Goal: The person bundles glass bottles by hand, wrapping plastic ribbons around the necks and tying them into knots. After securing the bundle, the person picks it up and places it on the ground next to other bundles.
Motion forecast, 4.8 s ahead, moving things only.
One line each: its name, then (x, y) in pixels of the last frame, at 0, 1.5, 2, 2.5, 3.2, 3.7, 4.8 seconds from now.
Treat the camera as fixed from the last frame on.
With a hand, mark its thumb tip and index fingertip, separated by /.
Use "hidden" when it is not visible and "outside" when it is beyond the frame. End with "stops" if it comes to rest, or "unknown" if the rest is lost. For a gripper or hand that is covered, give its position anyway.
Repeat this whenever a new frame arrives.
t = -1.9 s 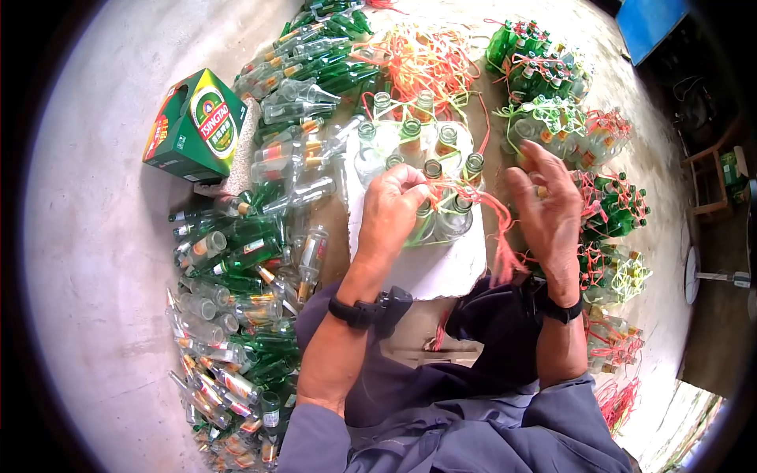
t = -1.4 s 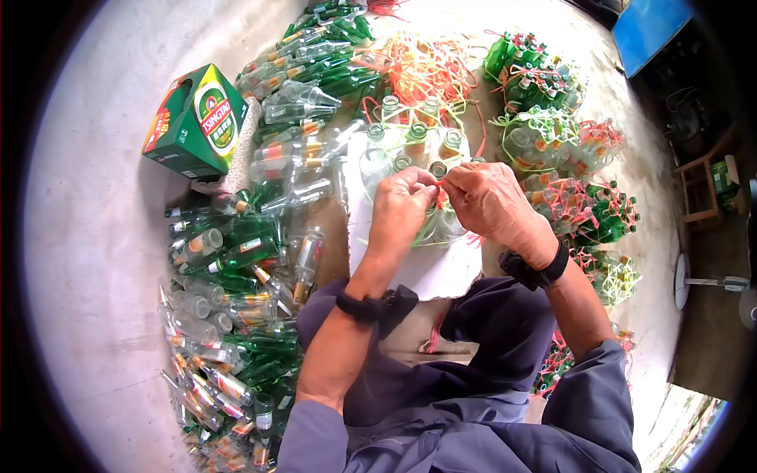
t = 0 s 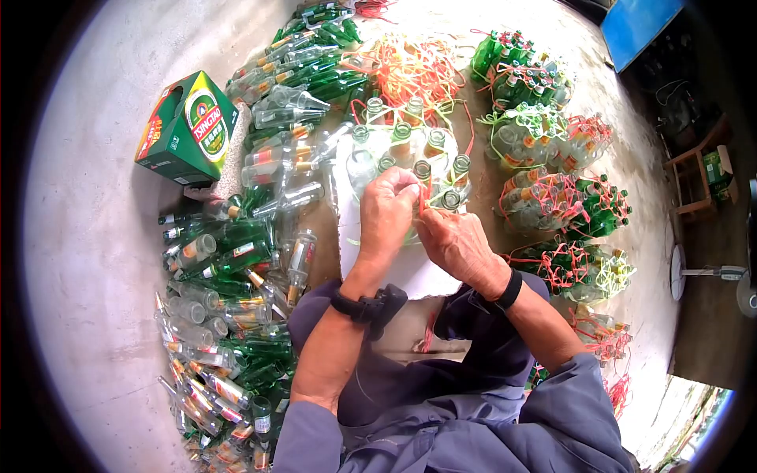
red plastic ribbon: (422, 201) (432, 265) (453, 266) (451, 271) (471, 275) (468, 289) (468, 284)
left hand: (414, 185)/(419, 182) (434, 207)/(433, 184) (418, 214)/(437, 191) (433, 218)/(442, 186) (454, 261)/(462, 255) (447, 282)/(463, 276) (424, 207)/(426, 189)
right hand: (426, 225)/(426, 219) (429, 310)/(438, 316) (467, 304)/(453, 318) (460, 311)/(449, 327) (490, 270)/(484, 281) (440, 219)/(429, 227) (444, 218)/(439, 235)

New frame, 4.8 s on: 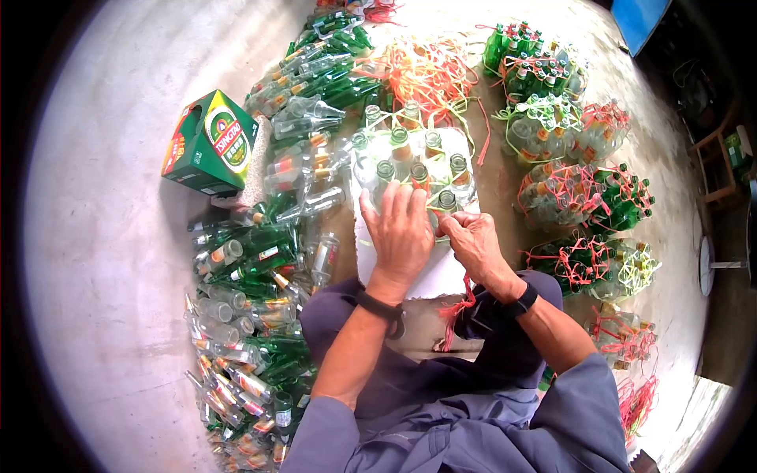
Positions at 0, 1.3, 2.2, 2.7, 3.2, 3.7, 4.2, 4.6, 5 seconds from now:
red plastic ribbon: (467, 281) (470, 281) (468, 284) (432, 226) (422, 193) (425, 188) stops
left hand: (421, 206)/(421, 189) (422, 206)/(420, 188) (422, 208)/(419, 193) (425, 206)/(420, 188) (427, 197)/(419, 191) (416, 187)/(415, 184) stops
right hand: (441, 216)/(438, 233) (447, 217)/(446, 235) (450, 221)/(453, 239) (431, 233)/(447, 243) (421, 183)/(436, 190) (428, 176)/(442, 180) (427, 180)/(445, 169) (424, 183)/(447, 164) (428, 187)/(449, 164)

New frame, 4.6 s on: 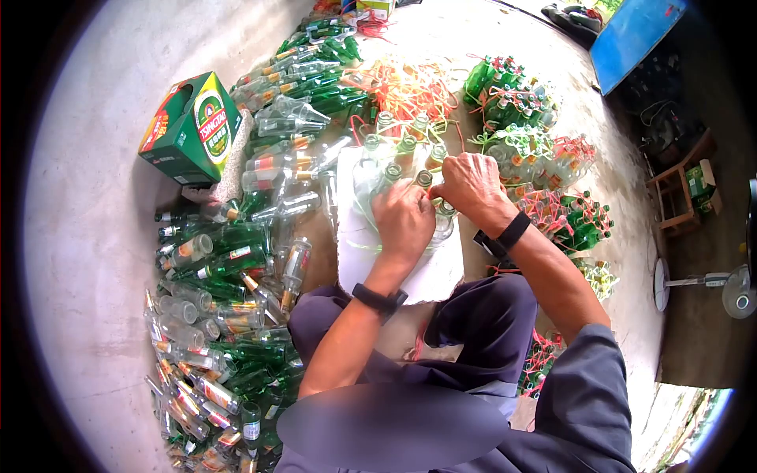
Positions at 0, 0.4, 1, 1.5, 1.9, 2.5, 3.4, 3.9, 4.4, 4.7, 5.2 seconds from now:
left hand: (425, 195)/(423, 192) (423, 195)/(421, 195) (423, 197)/(421, 194) (427, 192)/(423, 188) (421, 197)/(417, 188) (424, 196)/(412, 184) (424, 195)/(410, 182) (419, 190)/(408, 179) (415, 190)/(414, 178) (419, 193)/(417, 184) (419, 201)/(419, 189)
right hand: (430, 190)/(452, 175) (433, 194)/(454, 175) (444, 185)/(453, 176) (444, 179)/(449, 174) (449, 194)/(445, 184) (439, 193)/(443, 195) (434, 197)/(442, 195) (431, 201)/(437, 195) stops

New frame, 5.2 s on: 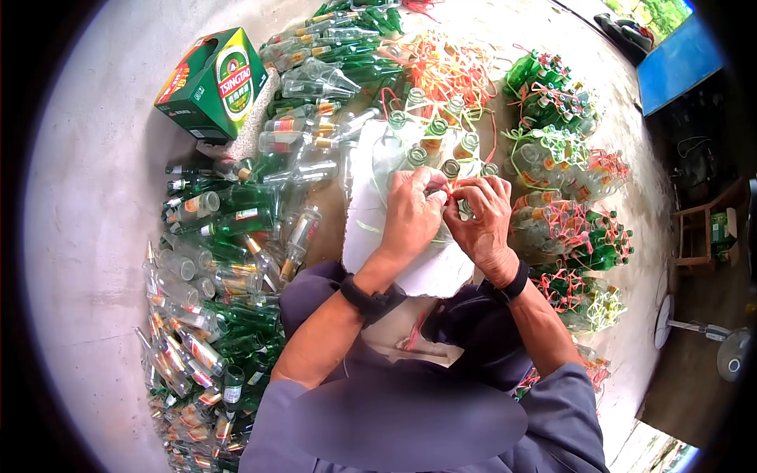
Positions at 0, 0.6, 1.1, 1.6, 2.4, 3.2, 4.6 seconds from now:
red plastic ribbon: (450, 189) (449, 189) (452, 192) (451, 197) (461, 191) (479, 189) (474, 190)
left hand: (439, 193)/(441, 179) (439, 191)/(443, 180) (441, 192)/(444, 182) (445, 195)/(451, 186) (449, 196)/(456, 191) (448, 214)/(452, 203) (452, 214)/(458, 198)
right hand: (453, 196)/(458, 194) (453, 198)/(457, 195) (454, 197)/(460, 197) (456, 202)/(459, 197) (465, 204)/(469, 194) (493, 199)/(501, 188) (474, 208)/(469, 232)

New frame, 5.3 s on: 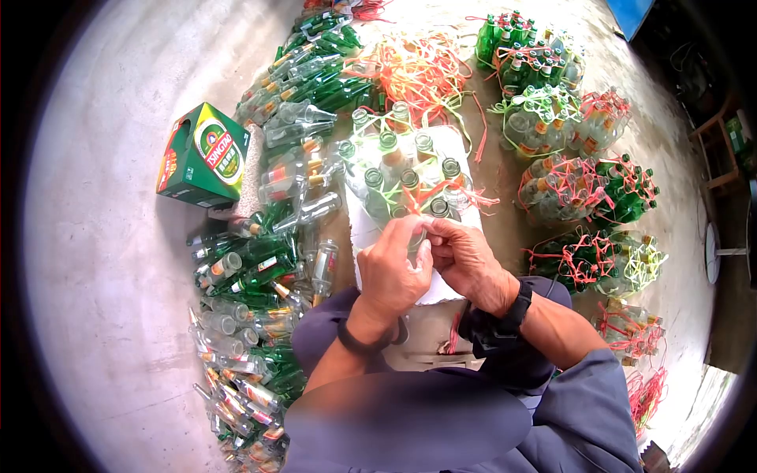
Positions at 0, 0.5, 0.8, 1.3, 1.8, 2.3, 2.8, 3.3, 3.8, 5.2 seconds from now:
left hand: (423, 243)/(421, 218) (409, 234)/(404, 216) (380, 209)/(378, 196) (418, 189)/(408, 176) (421, 183)/(408, 177) (416, 180)/(408, 175) (426, 192)/(407, 174) (420, 187)/(403, 172) (412, 189)/(407, 170) (399, 194)/(395, 182)
right hand: (430, 214)/(427, 220) (425, 215)/(421, 224) (423, 218)/(421, 229) (413, 230)/(405, 233) (415, 219)/(419, 245) (418, 233)/(419, 245) (417, 232)/(418, 243) (417, 232)/(418, 243) (415, 234)/(415, 243) (402, 240)/(411, 247)

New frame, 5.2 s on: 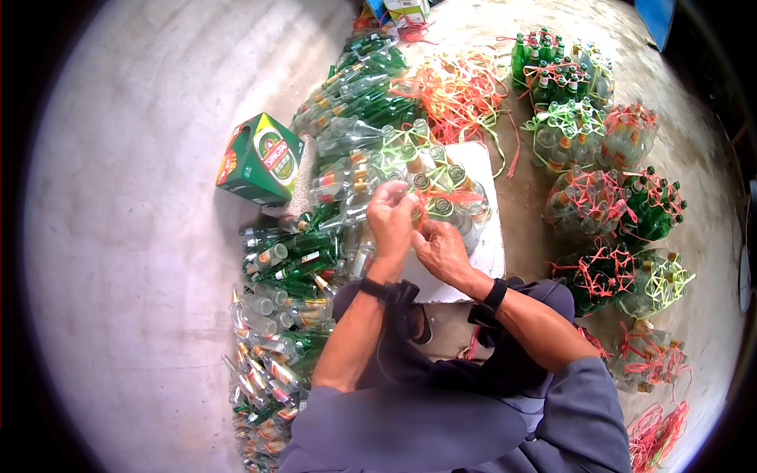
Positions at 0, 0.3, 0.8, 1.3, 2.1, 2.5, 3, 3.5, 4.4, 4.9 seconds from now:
red plastic ribbon: (426, 201) (424, 200) (428, 198) (427, 201) (418, 204) (409, 203) (408, 198) (410, 194) (399, 188) (402, 189)
left hand: (411, 193)/(408, 183) (406, 195)/(400, 182) (420, 190)/(418, 184) (416, 194)/(407, 185) (401, 191)/(395, 193) (378, 173)/(380, 180) (374, 146)/(376, 152) (375, 138)/(377, 145) (341, 179)/(328, 168) (376, 178)/(378, 183)
right hand: (413, 231)/(422, 239) (413, 231)/(422, 238) (414, 233)/(422, 238) (414, 231)/(422, 237) (415, 232)/(422, 238) (415, 230)/(422, 235) (418, 229)/(424, 235) (427, 222)/(432, 232) (424, 226)/(433, 236) (425, 228)/(434, 237)

